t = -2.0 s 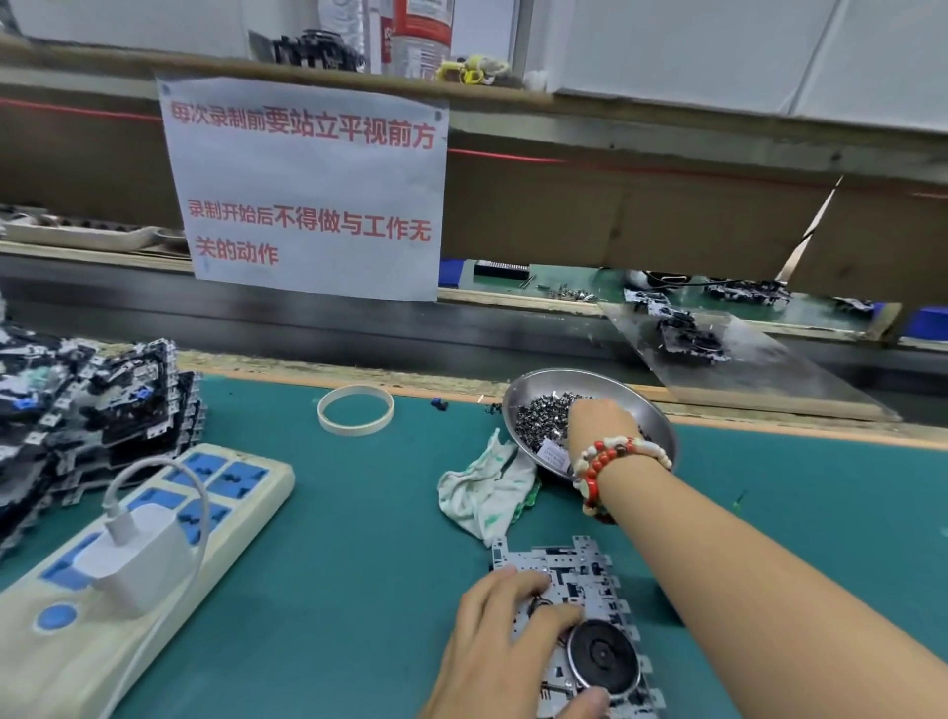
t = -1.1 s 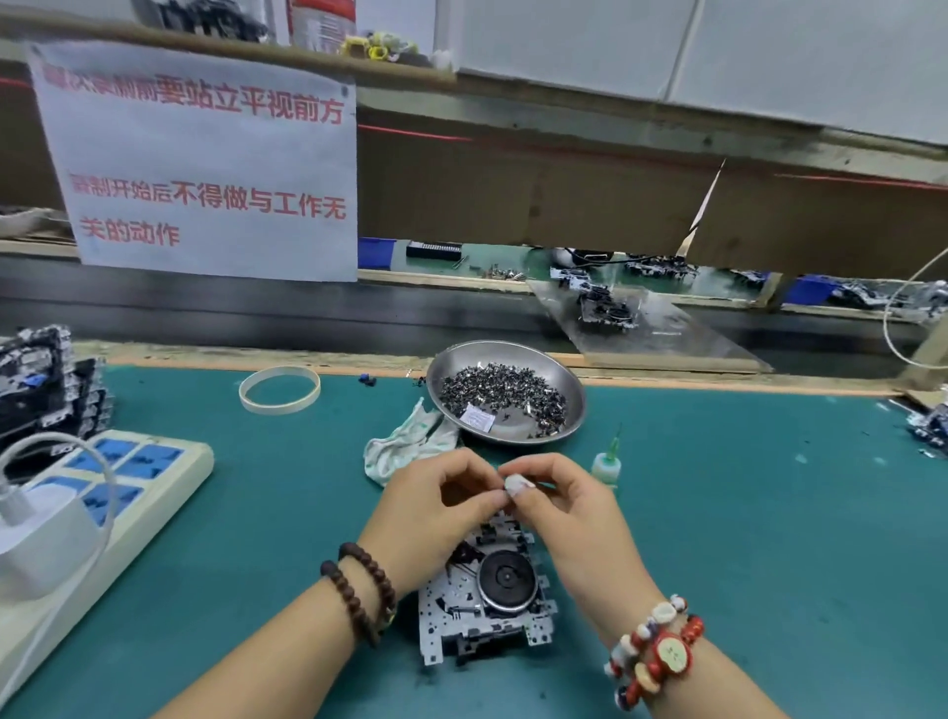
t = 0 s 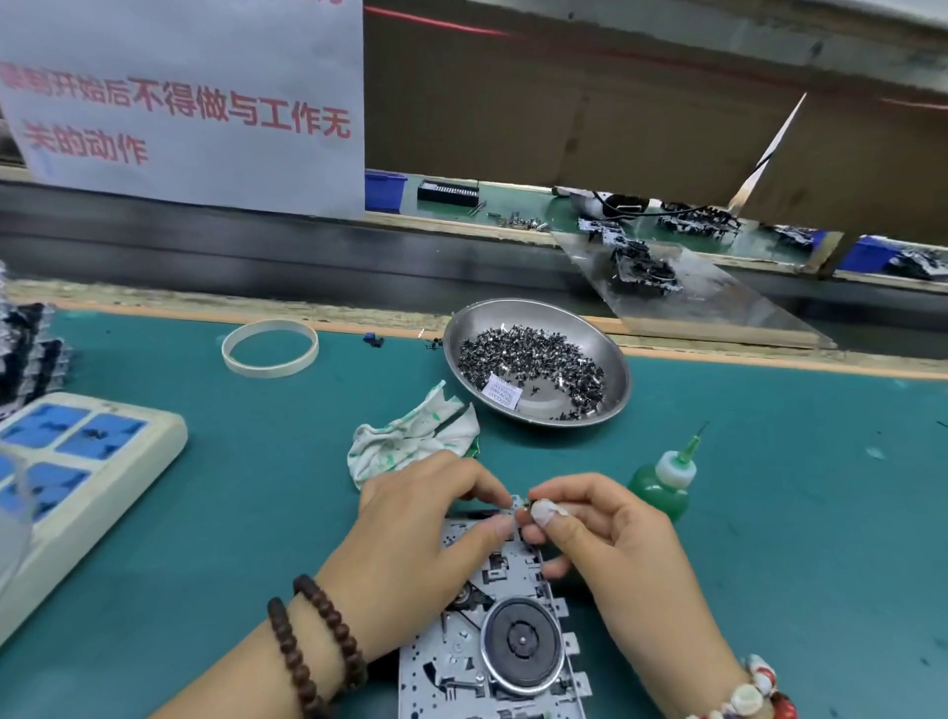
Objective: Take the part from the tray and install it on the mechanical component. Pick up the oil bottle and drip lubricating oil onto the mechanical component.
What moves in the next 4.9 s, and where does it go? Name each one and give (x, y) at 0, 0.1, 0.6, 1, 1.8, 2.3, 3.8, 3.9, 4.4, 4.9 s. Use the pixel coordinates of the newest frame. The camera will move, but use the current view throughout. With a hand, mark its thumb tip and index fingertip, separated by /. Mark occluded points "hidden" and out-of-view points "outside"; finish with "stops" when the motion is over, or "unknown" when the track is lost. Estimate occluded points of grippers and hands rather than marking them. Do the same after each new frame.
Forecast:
small black metal part: (521, 506) (523, 504) (518, 505) (515, 502) (518, 523) (517, 524) (520, 528) (519, 528) (537, 533) hidden
left hand: (528, 509)/(525, 513) (532, 510)/(523, 516) (525, 499)/(514, 514) (518, 501)/(510, 520) (511, 495)/(513, 506) (511, 494)/(510, 511) (515, 518)/(522, 530) (516, 523)/(543, 535) (496, 530)/(543, 548) (490, 511)/(495, 526)
right hand: (527, 509)/(522, 505) (525, 509)/(525, 505) (515, 510)/(517, 496) (510, 523)/(508, 487) (517, 526)/(520, 533) (515, 530)/(520, 544) (519, 537)/(514, 524) (519, 536)/(516, 519) (527, 550)/(529, 525) (601, 505)/(622, 496)

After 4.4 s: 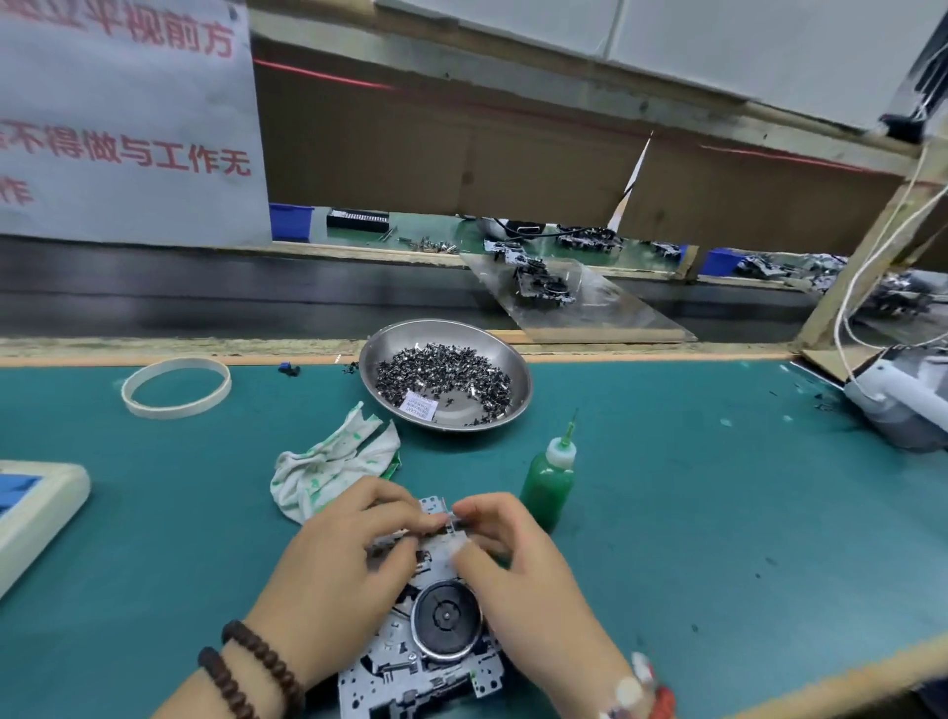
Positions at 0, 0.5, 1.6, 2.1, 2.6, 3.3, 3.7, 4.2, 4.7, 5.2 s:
green oil bottle: (548, 486) (543, 482) (516, 470) (510, 476) (515, 475) (516, 477) (520, 477) (510, 477) (512, 476) (524, 477)
left hand: (417, 528)/(456, 535) (411, 512)/(416, 525) (401, 513)/(408, 529) stops
right hand: (445, 541)/(445, 518) (508, 492)/(524, 482) (525, 455)/(519, 458) (517, 457)/(512, 454) (516, 461)/(517, 460) (520, 462)/(519, 459) (532, 465)/(520, 459) (519, 458)/(514, 454) (517, 457)/(515, 456) (530, 464)/(522, 463)

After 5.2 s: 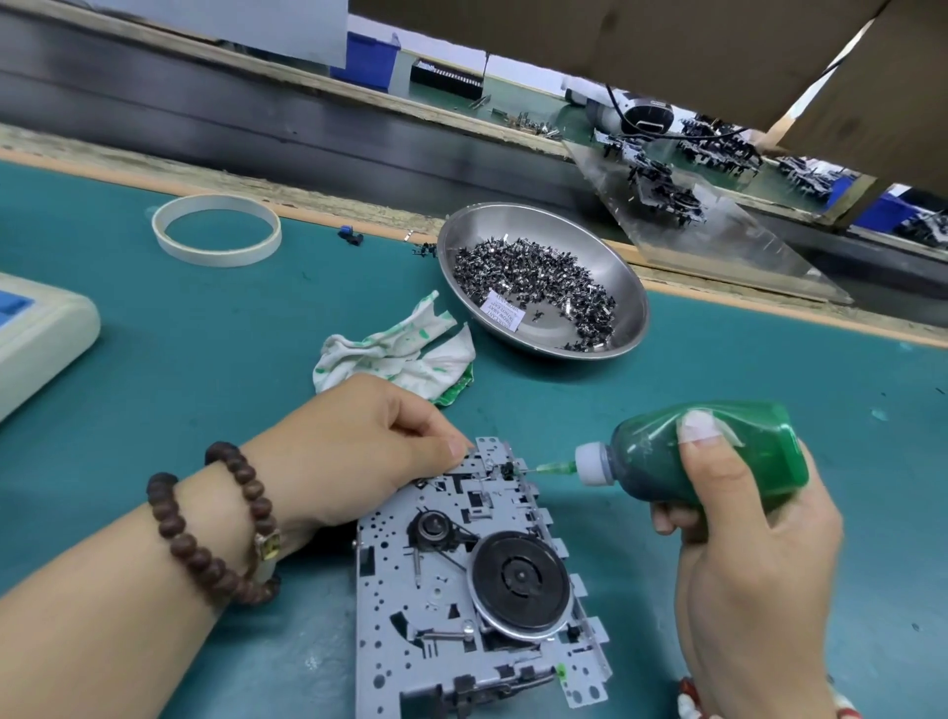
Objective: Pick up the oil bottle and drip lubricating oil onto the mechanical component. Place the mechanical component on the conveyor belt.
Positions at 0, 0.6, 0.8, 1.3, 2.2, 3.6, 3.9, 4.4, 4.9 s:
grey cassette mechanism with black flywheel: (476, 578) (488, 566) (492, 571) (493, 570) (491, 569) (498, 444) (607, 293) (768, 249) (693, 226)
green oil bottle: (699, 455) (649, 475) (611, 485) (601, 487) (606, 494) (717, 529) hidden hidden hidden
left hand: (474, 445)/(478, 468) (482, 419)/(485, 445) (485, 424)/(485, 451) (486, 419)/(483, 450) (484, 423)/(483, 449) (466, 348)/(513, 370) (583, 176)/(655, 192) (757, 157)/(752, 170) (694, 251)/(666, 218)
right hand: (705, 434)/(686, 428) (648, 463)/(626, 458) (589, 468)/(577, 472) (596, 485)/(560, 463) (594, 497)/(579, 468) (729, 567)/(708, 475) (928, 414)/(834, 377) (817, 291)/(813, 277) (711, 250)/(705, 251)

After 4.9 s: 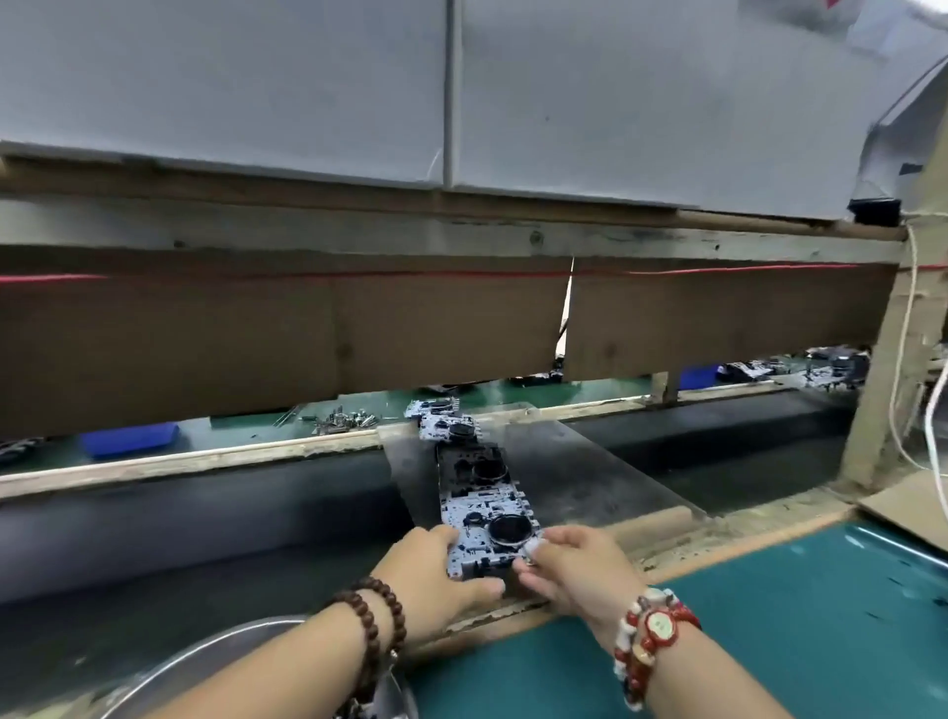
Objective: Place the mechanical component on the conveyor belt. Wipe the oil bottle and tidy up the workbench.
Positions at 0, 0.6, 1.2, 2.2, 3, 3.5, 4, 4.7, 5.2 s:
grey cassette mechanism with black flywheel: (489, 529) (471, 485) (463, 493) stops
left hand: (499, 568)/(464, 520) (458, 514)/(422, 479) outside unknown
right hand: (523, 550)/(524, 540) (495, 503)/(531, 489) (427, 655)/(416, 641) unknown

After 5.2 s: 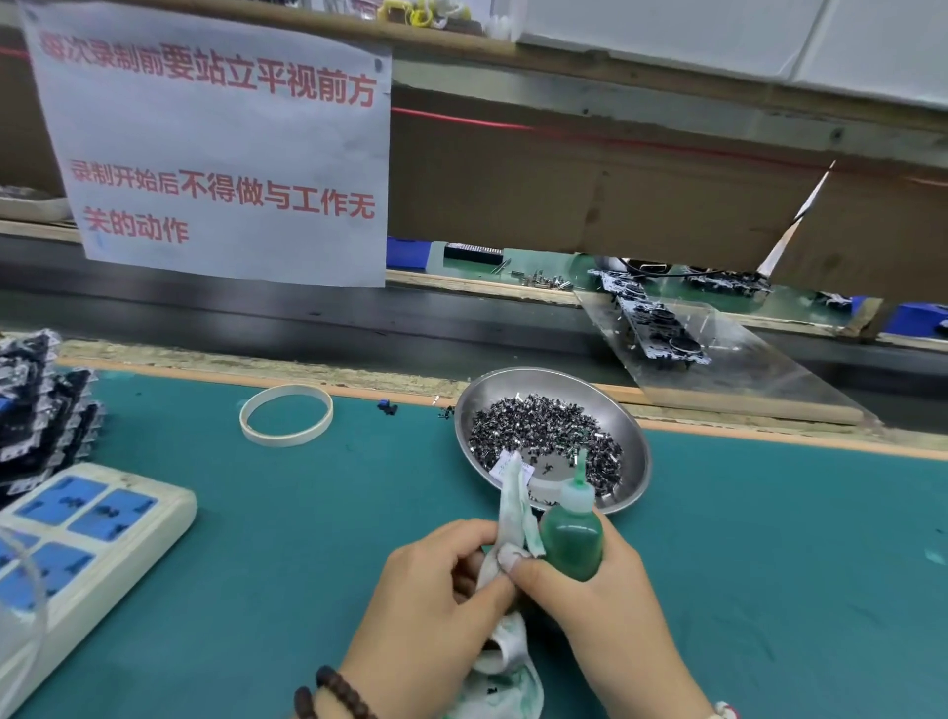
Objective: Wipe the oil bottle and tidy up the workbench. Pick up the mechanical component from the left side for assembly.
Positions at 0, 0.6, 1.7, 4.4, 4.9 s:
green oil bottle: (572, 538) (598, 536) (502, 569) hidden hidden
white cloth with green stains: (504, 600) (473, 619) (437, 579) hidden (343, 508)
left hand: (520, 565)/(540, 562) (534, 569)/(519, 562) (426, 475)/(465, 498) unknown
right hand: (502, 574)/(509, 520) (521, 569)/(532, 542) (493, 548)/(515, 568) unknown

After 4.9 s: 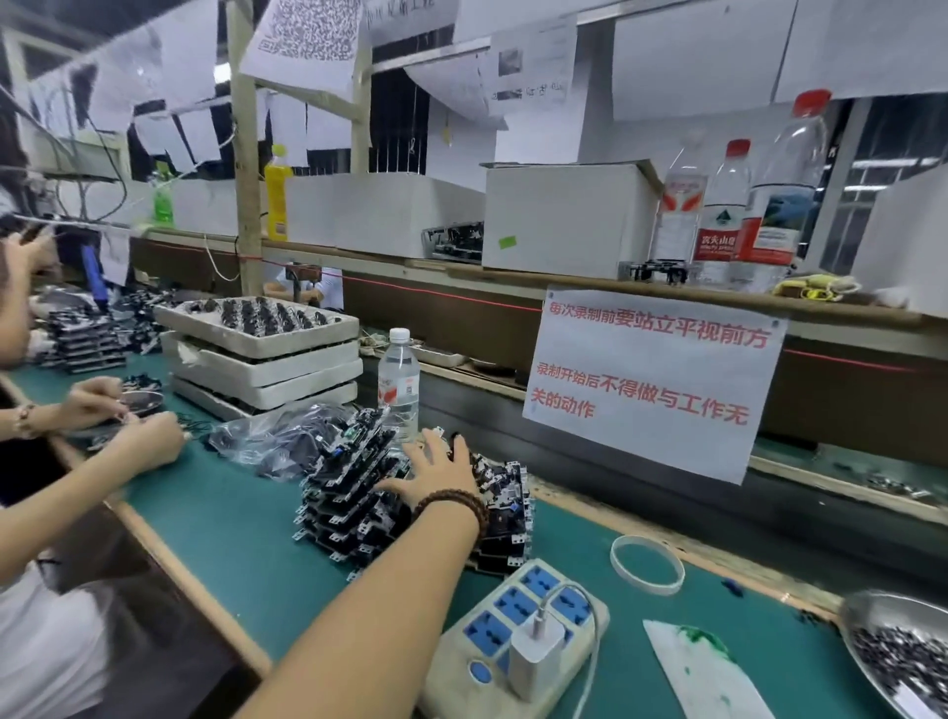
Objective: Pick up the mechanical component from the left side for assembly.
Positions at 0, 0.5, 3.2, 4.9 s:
grey and black cassette mechanism: (481, 482) hidden outside hidden

